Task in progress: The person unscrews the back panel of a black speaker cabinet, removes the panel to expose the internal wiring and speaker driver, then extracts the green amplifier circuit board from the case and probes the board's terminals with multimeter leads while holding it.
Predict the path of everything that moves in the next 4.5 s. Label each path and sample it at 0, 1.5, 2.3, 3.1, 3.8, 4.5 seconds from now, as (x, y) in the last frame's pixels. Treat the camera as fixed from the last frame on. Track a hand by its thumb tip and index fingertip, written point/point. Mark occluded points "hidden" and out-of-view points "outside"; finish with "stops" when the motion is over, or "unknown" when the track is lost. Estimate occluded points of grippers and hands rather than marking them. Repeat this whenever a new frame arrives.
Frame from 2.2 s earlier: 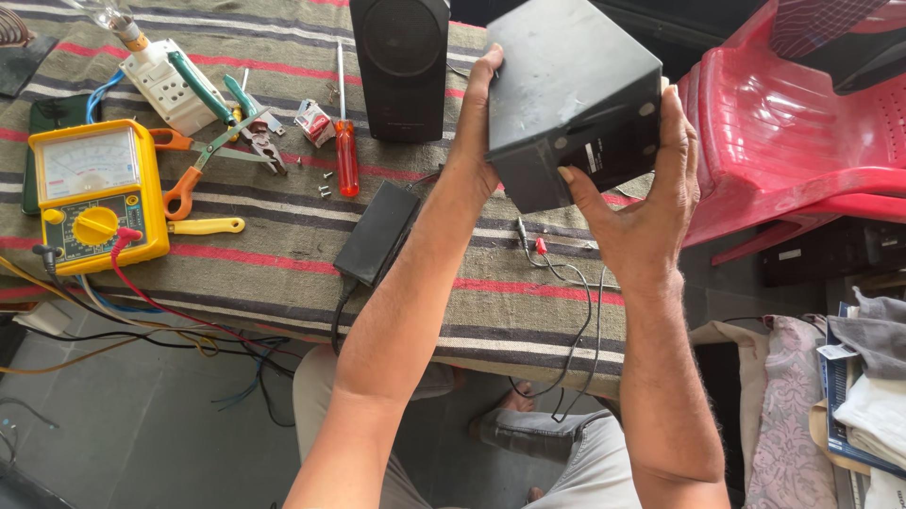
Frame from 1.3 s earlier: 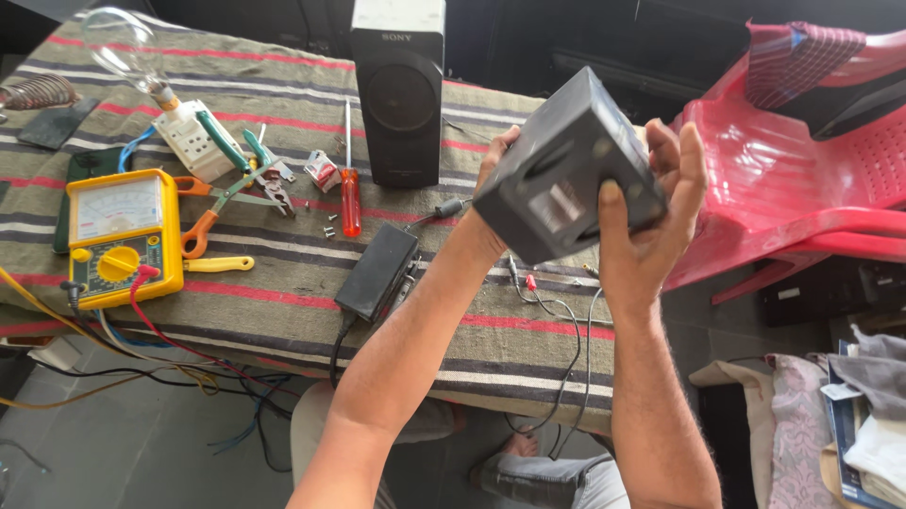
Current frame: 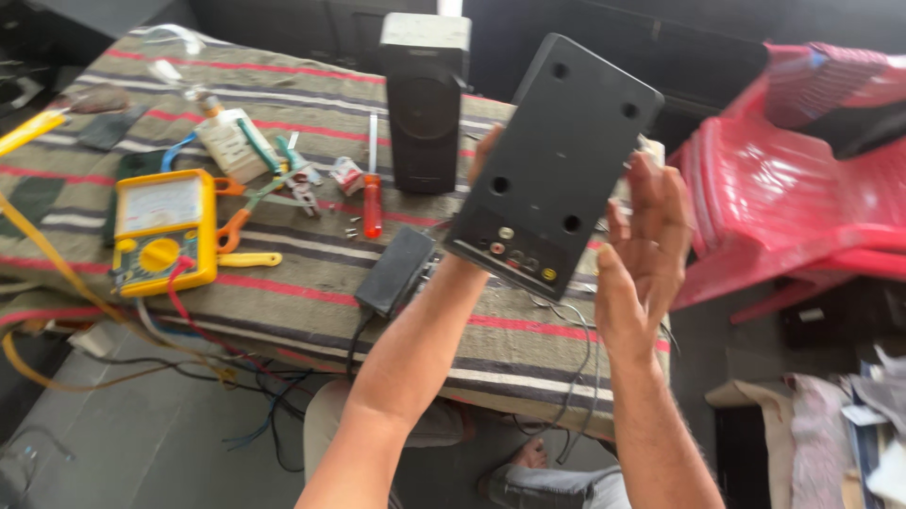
black speaker cabinet: (552, 163) (502, 171) (527, 138) (518, 153) (492, 149) (475, 166)
black speaker back panel: (559, 163) (531, 171) (568, 145) (551, 150) (512, 145) hidden
left hand: (505, 127)/(553, 132) (445, 124)/(493, 121) (453, 118)/(512, 132) (516, 211)/(470, 117) (483, 182)/(451, 116) (505, 225)/(493, 160)
right hand: (603, 246)/(666, 177) (567, 249)/(563, 216) (595, 122)/(581, 132) (585, 155)/(588, 171) (267, 100)/(283, 94) (247, 145)/(256, 145)

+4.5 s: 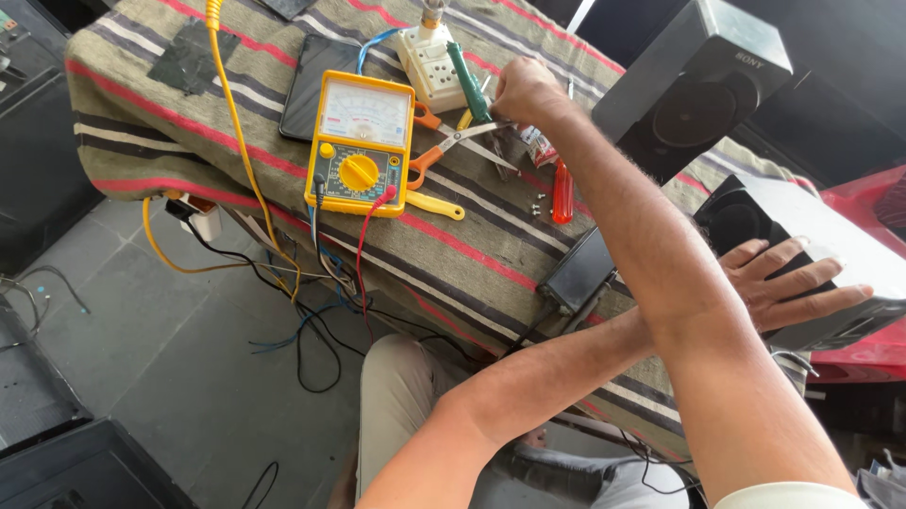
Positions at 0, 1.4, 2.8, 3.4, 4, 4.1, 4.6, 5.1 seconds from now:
black speaker cabinet: (807, 262) (851, 278) (869, 274) (885, 274) (892, 290) (896, 287) (875, 292) (849, 275)
black speaker back panel: hidden (896, 300) outside outside outside outside outside (898, 286)
thin metal pry blade: hidden (849, 334) (854, 334) (862, 328) (871, 314) (869, 305) (895, 309) (874, 299)
left hand: (798, 328)/(879, 286) (769, 310)/(890, 241) (791, 312)/outside (813, 318)/outside (824, 329)/outside (824, 329)/outside (795, 329)/(897, 253) (761, 319)/(855, 239)
right hand: (485, 107)/(493, 109) (859, 344)/(839, 344) (865, 346)/(837, 346) (866, 338)/(852, 346) (864, 323)/(854, 341) (863, 317)/(853, 336) (900, 319)/(869, 334) (884, 310)/(857, 322)

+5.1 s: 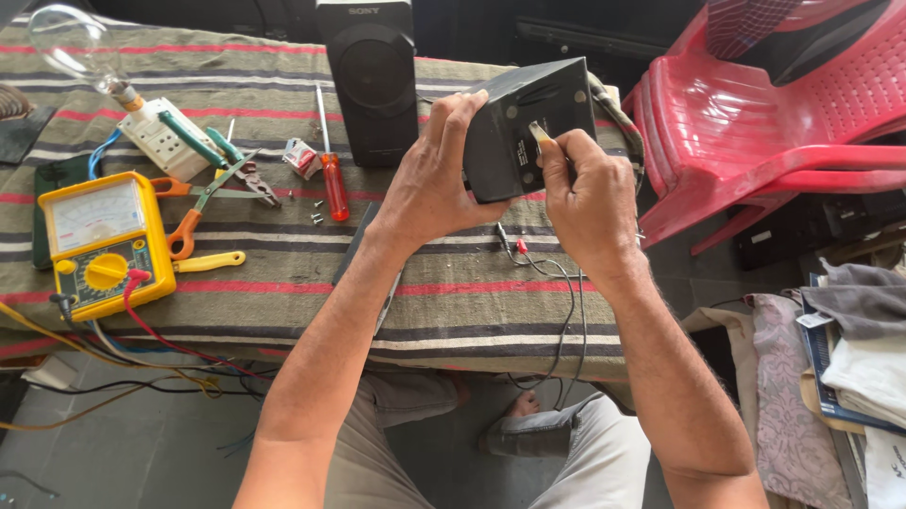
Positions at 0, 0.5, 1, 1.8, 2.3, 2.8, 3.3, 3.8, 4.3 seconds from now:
black speaker cabinet: (521, 124) (520, 165) (499, 198) (502, 209) (498, 202) (495, 199) (497, 199) (495, 201) (504, 187)
black speaker back panel: (559, 113) (549, 208) (523, 265) (527, 269) (525, 263) (535, 221) (538, 221) (538, 220) (543, 202)
thin metal pry blade: (539, 134) (623, 159) (579, 241) (562, 263) (557, 259) (550, 253) (551, 250) (546, 241) (544, 243)
left hand: (504, 200)/(481, 93) (489, 250)/(494, 173) (479, 286)/(462, 216) (513, 262)/(492, 193) (514, 261)/(490, 198) (508, 256)/(488, 197) (509, 252)/(485, 193) (510, 254)/(480, 185) (530, 255)/(476, 192)
right hand: (546, 140)/(549, 162) (624, 174)/(614, 176) (583, 252)/(572, 251) (578, 269)/(554, 280) (572, 266)/(550, 281) (560, 257)/(546, 278) (556, 247)/(557, 272) stops

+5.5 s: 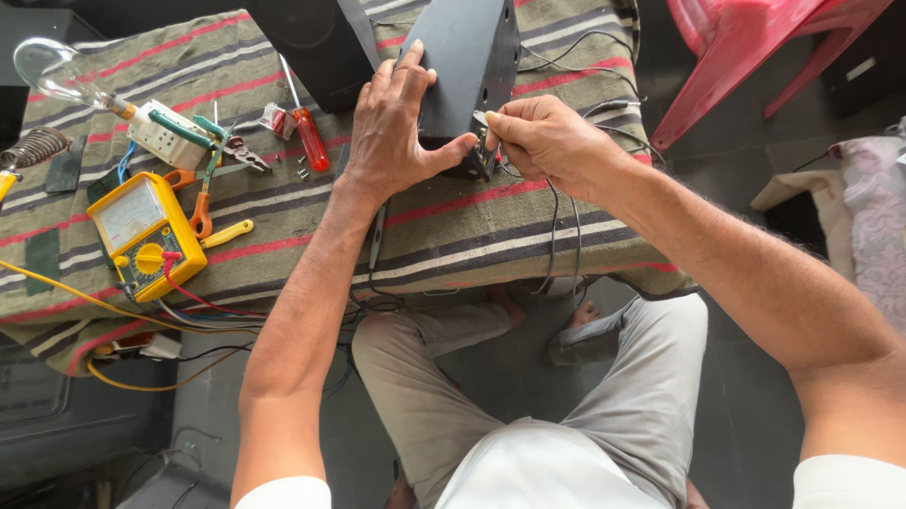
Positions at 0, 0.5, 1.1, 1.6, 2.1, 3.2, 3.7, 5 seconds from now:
black speaker back panel: (500, 78) (505, 74) (507, 70) (495, 146) (506, 67) (504, 77) stops
thin metal pry blade: (481, 117) (483, 116) (486, 117) (481, 118) (484, 113) (492, 133) (471, 131) (490, 85)
left hand: (478, 139)/(427, 55) (478, 137)/(431, 75) (480, 137)/(434, 84) (478, 138)/(436, 79) (479, 137)/(425, 45) (466, 148)/(429, 51) (469, 152)/(428, 47) (456, 146)/(423, 50)
right hand: (489, 111)/(494, 144) (485, 113)/(500, 144) (483, 122)/(492, 151) (486, 118)/(510, 135) (486, 114)/(503, 142) (490, 154)/(490, 117) (512, 143)/(498, 129) (530, 95)/(500, 82)

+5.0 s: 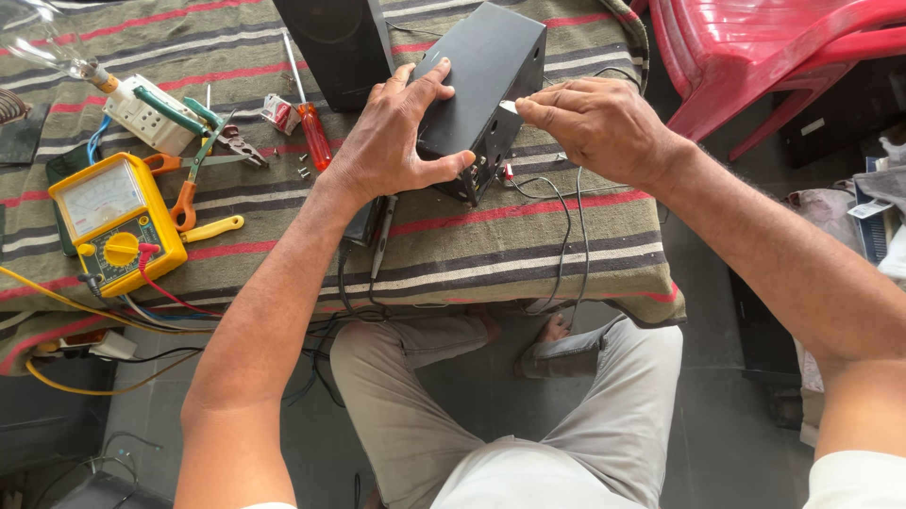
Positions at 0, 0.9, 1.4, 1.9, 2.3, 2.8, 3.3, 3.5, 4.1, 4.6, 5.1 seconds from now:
black speaker cabinet: (481, 96) (477, 97) (474, 95) (478, 95) (471, 109) (486, 93) (492, 113) (495, 123) (496, 131) (498, 130) (479, 116)
black speaker back panel: (518, 96) (515, 93) (516, 86) (506, 122) (507, 133) (511, 131) (532, 157) (539, 160) (545, 159) (551, 159) (530, 143)
thin metal pry blade: (510, 106) (505, 108) (501, 105) (499, 103) (497, 100) (520, 96) (585, 185) (556, 196) (487, 190) (487, 182) (600, 137)
left hand: (465, 162)/(441, 63) (457, 159)/(438, 59) (458, 160)/(443, 62) (456, 162)/(442, 61) (457, 166)/(445, 60) (489, 129)/(474, 51) (537, 103)/(473, 36) (518, 108)/(465, 53) (474, 185)/(461, 106) (482, 184)/(456, 115) (459, 177)/(432, 115)
right hand: (548, 120)/(521, 105) (547, 137)/(517, 108) (532, 135)/(505, 101) (530, 119)/(511, 106) (495, 90)/(505, 95) (575, 109)/(542, 102) (580, 184)/(573, 176) (547, 193)/(541, 186) (498, 192)/(494, 185) (482, 217)/(489, 181) (548, 131)/(550, 129)

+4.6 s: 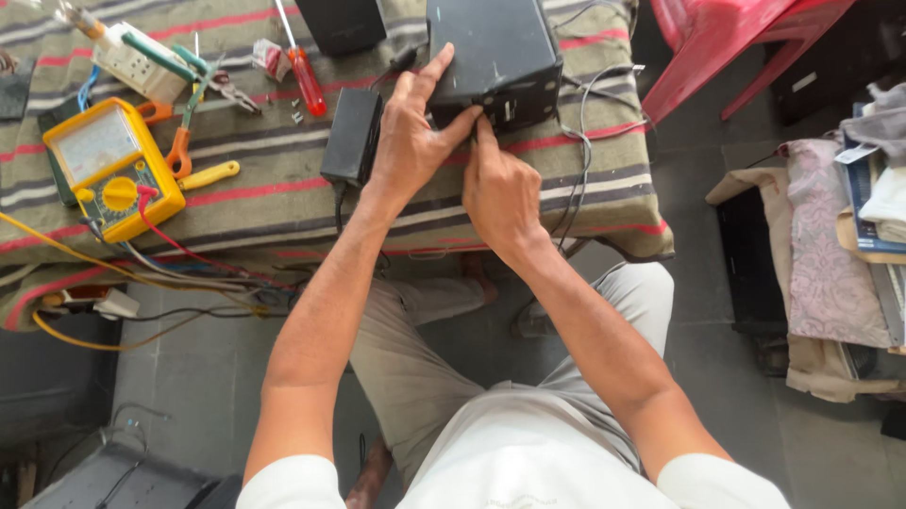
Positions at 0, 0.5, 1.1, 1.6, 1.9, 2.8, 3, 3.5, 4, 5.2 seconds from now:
black speaker cabinet: (491, 59) (472, 48) (461, 47) (453, 57) (476, 70) (479, 39) (473, 34) (461, 28) (455, 20) (495, 2)
black speaker back panel: (544, 88) (523, 76) (556, 59) (659, 26) outside outside outside outside outside outside
thin metal pry blade: (481, 116) (592, 65) (602, 77) (702, 42) hidden hidden hidden outside outside outside
left hand: (477, 117)/(449, 44) (454, 112)/(425, 47) (444, 108)/(419, 45) (389, 84)/(384, 39) (369, 99)/(377, 56) (354, 83)/(366, 41) (349, 87)/(357, 44) (336, 98)/(344, 52) (350, 93)/(347, 55) (410, 87)/(402, 36)
right hand: (477, 152)/(483, 115) (541, 58)/(542, 62) (591, 51)/(576, 60) outside/(684, 6) outside outside outside outside outside outside

